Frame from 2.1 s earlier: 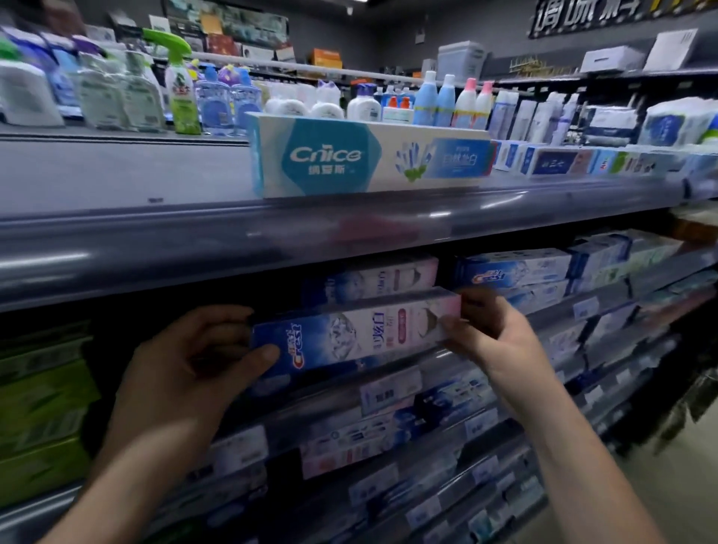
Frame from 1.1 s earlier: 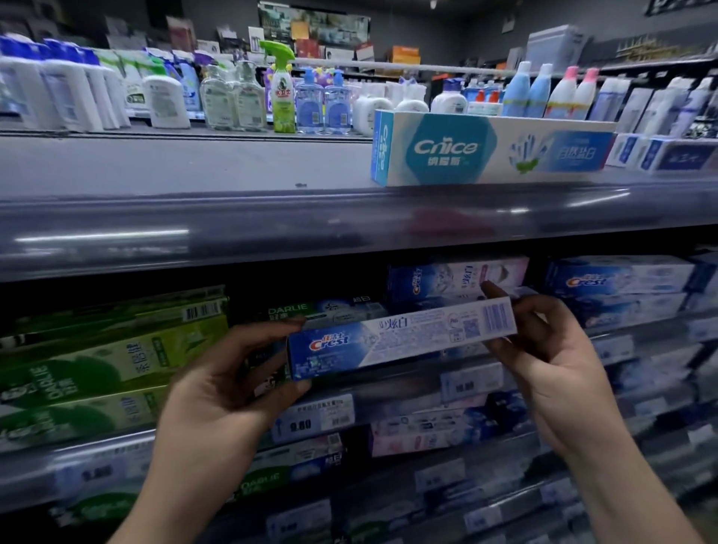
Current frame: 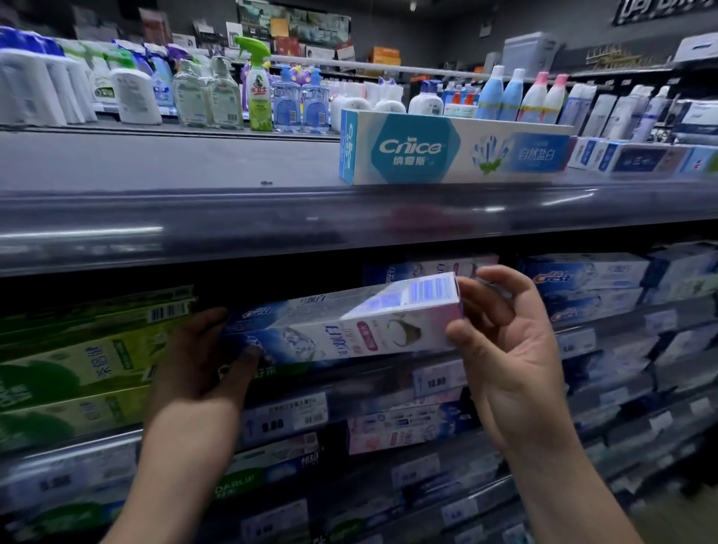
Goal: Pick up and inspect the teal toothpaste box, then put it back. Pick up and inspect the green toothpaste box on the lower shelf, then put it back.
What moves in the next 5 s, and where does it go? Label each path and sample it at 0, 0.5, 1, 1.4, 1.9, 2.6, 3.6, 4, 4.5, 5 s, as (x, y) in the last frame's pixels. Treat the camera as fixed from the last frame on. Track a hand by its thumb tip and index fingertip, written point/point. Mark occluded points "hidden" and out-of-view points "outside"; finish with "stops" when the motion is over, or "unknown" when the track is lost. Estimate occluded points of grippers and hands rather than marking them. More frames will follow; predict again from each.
blue and pink Crest toothpaste box: (348, 325) (453, 296) (457, 294) (437, 305) stops
green and blue Darlie toothpaste box: hidden hidden hidden (246, 482) (246, 482) (246, 482) outside outside outside outside
left hand: (253, 351)/(233, 313) (387, 321)/(379, 304) (390, 330)/(386, 290) (235, 401)/(253, 374) outside outside/(151, 501) outside outside outside outside
right hand: (457, 327)/(477, 276) (522, 294)/(518, 281) (516, 307)/(520, 292) (419, 365)/(403, 374) (193, 541)/outside (295, 483)/(302, 466) (273, 531)/(273, 490) (263, 543)/(270, 506) outside/(241, 516) (306, 498)/(300, 490)

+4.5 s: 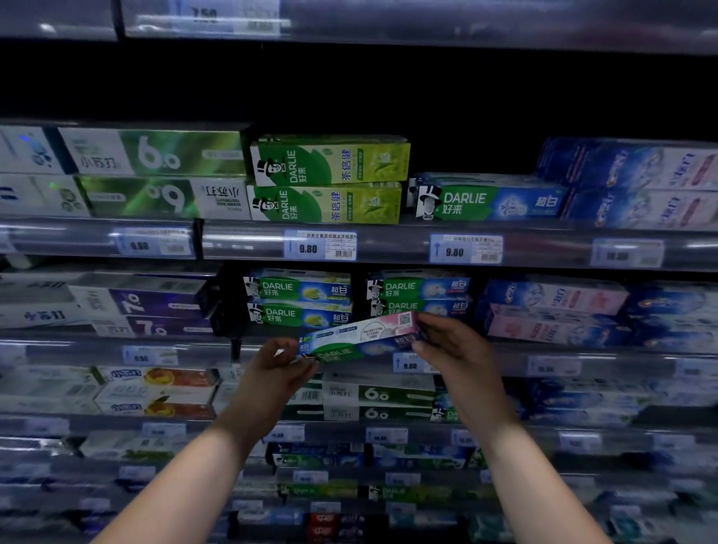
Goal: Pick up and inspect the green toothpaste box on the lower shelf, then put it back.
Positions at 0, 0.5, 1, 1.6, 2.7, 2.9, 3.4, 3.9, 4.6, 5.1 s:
green and blue Darlie toothpaste box: (359, 338) (406, 331) (424, 321) (407, 318) stops
green Darlie toothpaste box with lime picture: (297, 288) (297, 288) (297, 288) (297, 288) (298, 316) (306, 308) (313, 308) (320, 314) (307, 296) (305, 291)
left hand: (304, 364)/(298, 351) (353, 330)/(343, 324) (373, 334)/(366, 305) (262, 317)/(250, 291) (244, 334)/(241, 303) (248, 322)/(243, 298) (254, 313)/(252, 295) (256, 295)/(262, 309) (250, 301)/(246, 285) (251, 312)/(252, 295)
right hand: (416, 347)/(418, 318) (460, 336)/(456, 328) (475, 338)/(476, 321) (413, 311)/(407, 302) (346, 329)/(351, 299) (358, 321)/(360, 301) (369, 301)/(366, 299) (377, 287)/(373, 303) (365, 303)/(363, 292) (354, 313)/(358, 296)

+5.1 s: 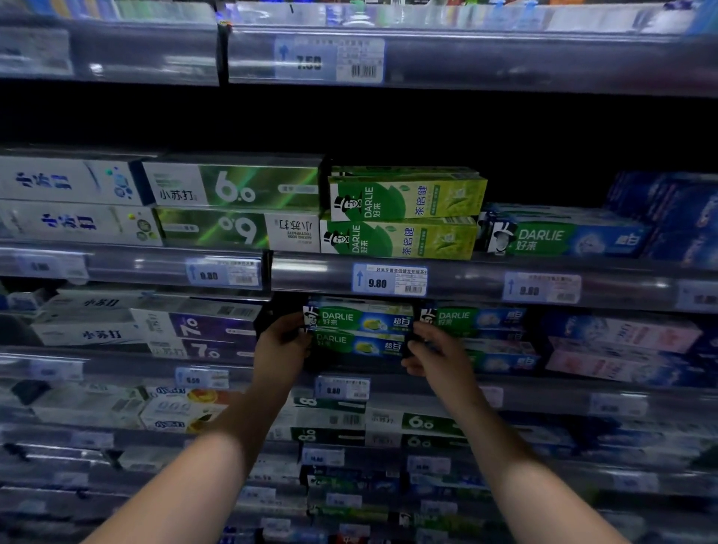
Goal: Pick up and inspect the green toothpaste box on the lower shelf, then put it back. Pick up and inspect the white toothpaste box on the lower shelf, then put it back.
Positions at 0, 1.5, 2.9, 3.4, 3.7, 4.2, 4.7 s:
white and navy 7.0 toothpaste box: (195, 322) (197, 318) (150, 328) (147, 336) (172, 345) (188, 314) (207, 319)
left hand: (305, 338)/(305, 320) (137, 319)/(130, 300) (96, 338)/(102, 317) (83, 344)/(81, 318) (87, 346)/(67, 294) (110, 322)/(112, 301) (129, 346)/(138, 314)
right hand: (411, 343)/(412, 324) (247, 328)/(267, 308) (183, 329)/(196, 301) (196, 342)/(207, 314) (234, 364)/(247, 338) (238, 323)/(253, 305) (245, 331)/(264, 312)

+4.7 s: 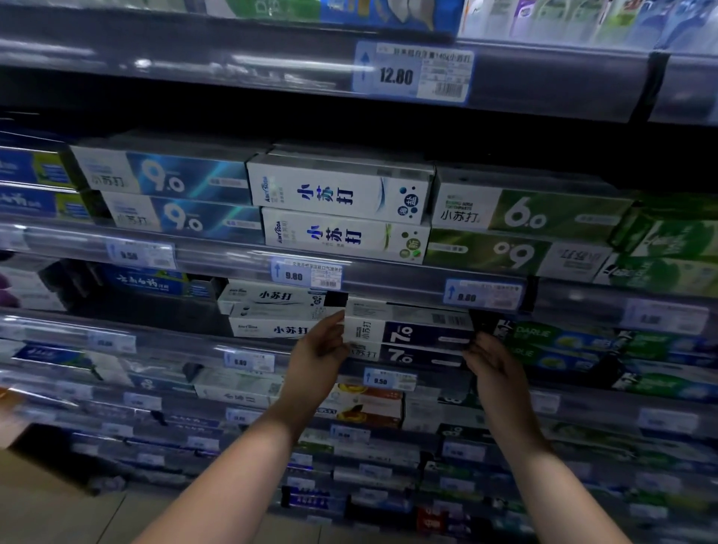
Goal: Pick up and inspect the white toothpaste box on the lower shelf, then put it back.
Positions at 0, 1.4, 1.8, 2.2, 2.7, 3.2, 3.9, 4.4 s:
white baking soda toothpaste box: (277, 323) (244, 325) (198, 319) (194, 310) (208, 309) (198, 317) (193, 307) (248, 311)
left hand: (339, 350)/(342, 317) (190, 330)/(191, 310) (141, 308)/(157, 295) (129, 296)/(141, 289) (140, 297)/(153, 302) (133, 283)/(141, 308) (146, 320)/(149, 315) (182, 317)/(177, 305)
right hand: (468, 347)/(474, 326) (312, 336)/(306, 332) (261, 329)/(253, 327) (252, 330)/(245, 336) (264, 321)/(260, 332) (250, 306)/(253, 322) (213, 309)/(225, 291) (279, 322)/(295, 308)

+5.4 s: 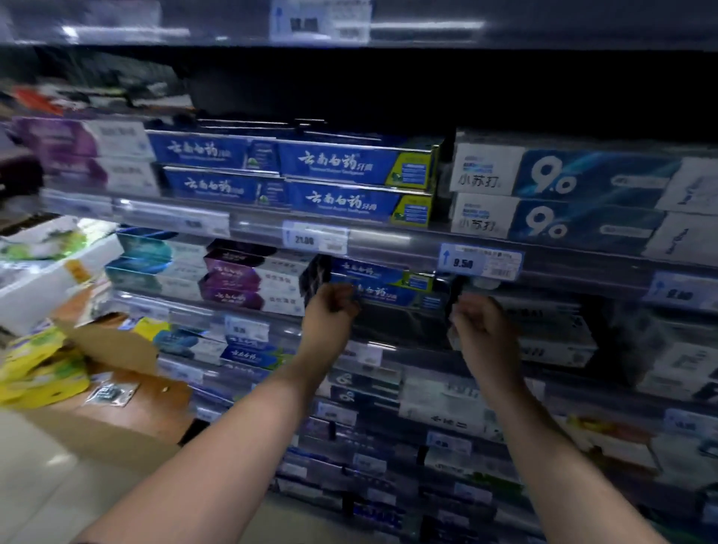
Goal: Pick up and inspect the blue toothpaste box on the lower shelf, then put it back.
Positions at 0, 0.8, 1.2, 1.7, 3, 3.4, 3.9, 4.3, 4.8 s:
blue Yunnan Baiyao toothpaste box: (390, 297) (377, 296) (383, 297) (390, 289) (394, 318) (407, 317) (378, 308) (371, 304) (357, 297)
left hand: (351, 306)/(352, 291) (353, 290)/(336, 255) (352, 272)/(333, 246) (336, 296)/(324, 285) (335, 335)/(343, 331) (358, 322)/(329, 303) (335, 311)/(315, 295) (323, 316)/(317, 296) (298, 316)/(305, 298)
right hand: (455, 309)/(455, 299) (420, 296)/(428, 277) (437, 288)/(438, 279) (454, 314)/(463, 313) (474, 330)/(474, 308) (488, 337)/(483, 330) (458, 333)/(456, 320) (436, 348)/(444, 323) (418, 324)/(414, 310)

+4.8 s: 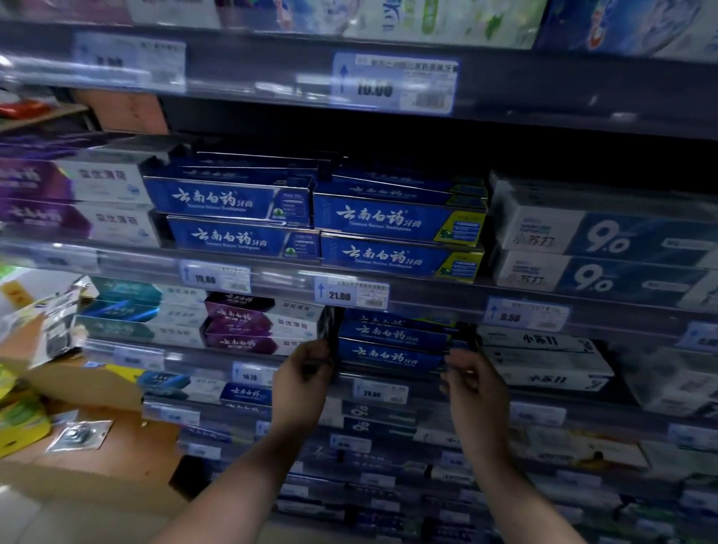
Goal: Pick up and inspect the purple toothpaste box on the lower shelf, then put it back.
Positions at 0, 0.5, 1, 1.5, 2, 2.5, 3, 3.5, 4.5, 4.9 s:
purple and white toothpaste box: (264, 317) (264, 317) (258, 317) (250, 345) (253, 337) (258, 330) (258, 332) (269, 321) (283, 318) (283, 318)
left hand: (323, 366)/(329, 345) (209, 326)/(191, 298) (206, 324)/(197, 310) (180, 352)/(182, 345) (192, 355)/(192, 326) (185, 330)/(191, 316) (189, 319)/(200, 325) (207, 317)/(209, 299) (92, 319)/(83, 308) (111, 321)/(104, 301)
right hand: (452, 370)/(447, 355) (298, 329)/(326, 303) (310, 333)/(325, 304) (314, 342)/(315, 338) (305, 355)/(310, 322) (316, 331)/(319, 319) (315, 320)/(313, 321) (309, 344)/(301, 322) (174, 326)/(181, 301) (159, 327)/(187, 301)

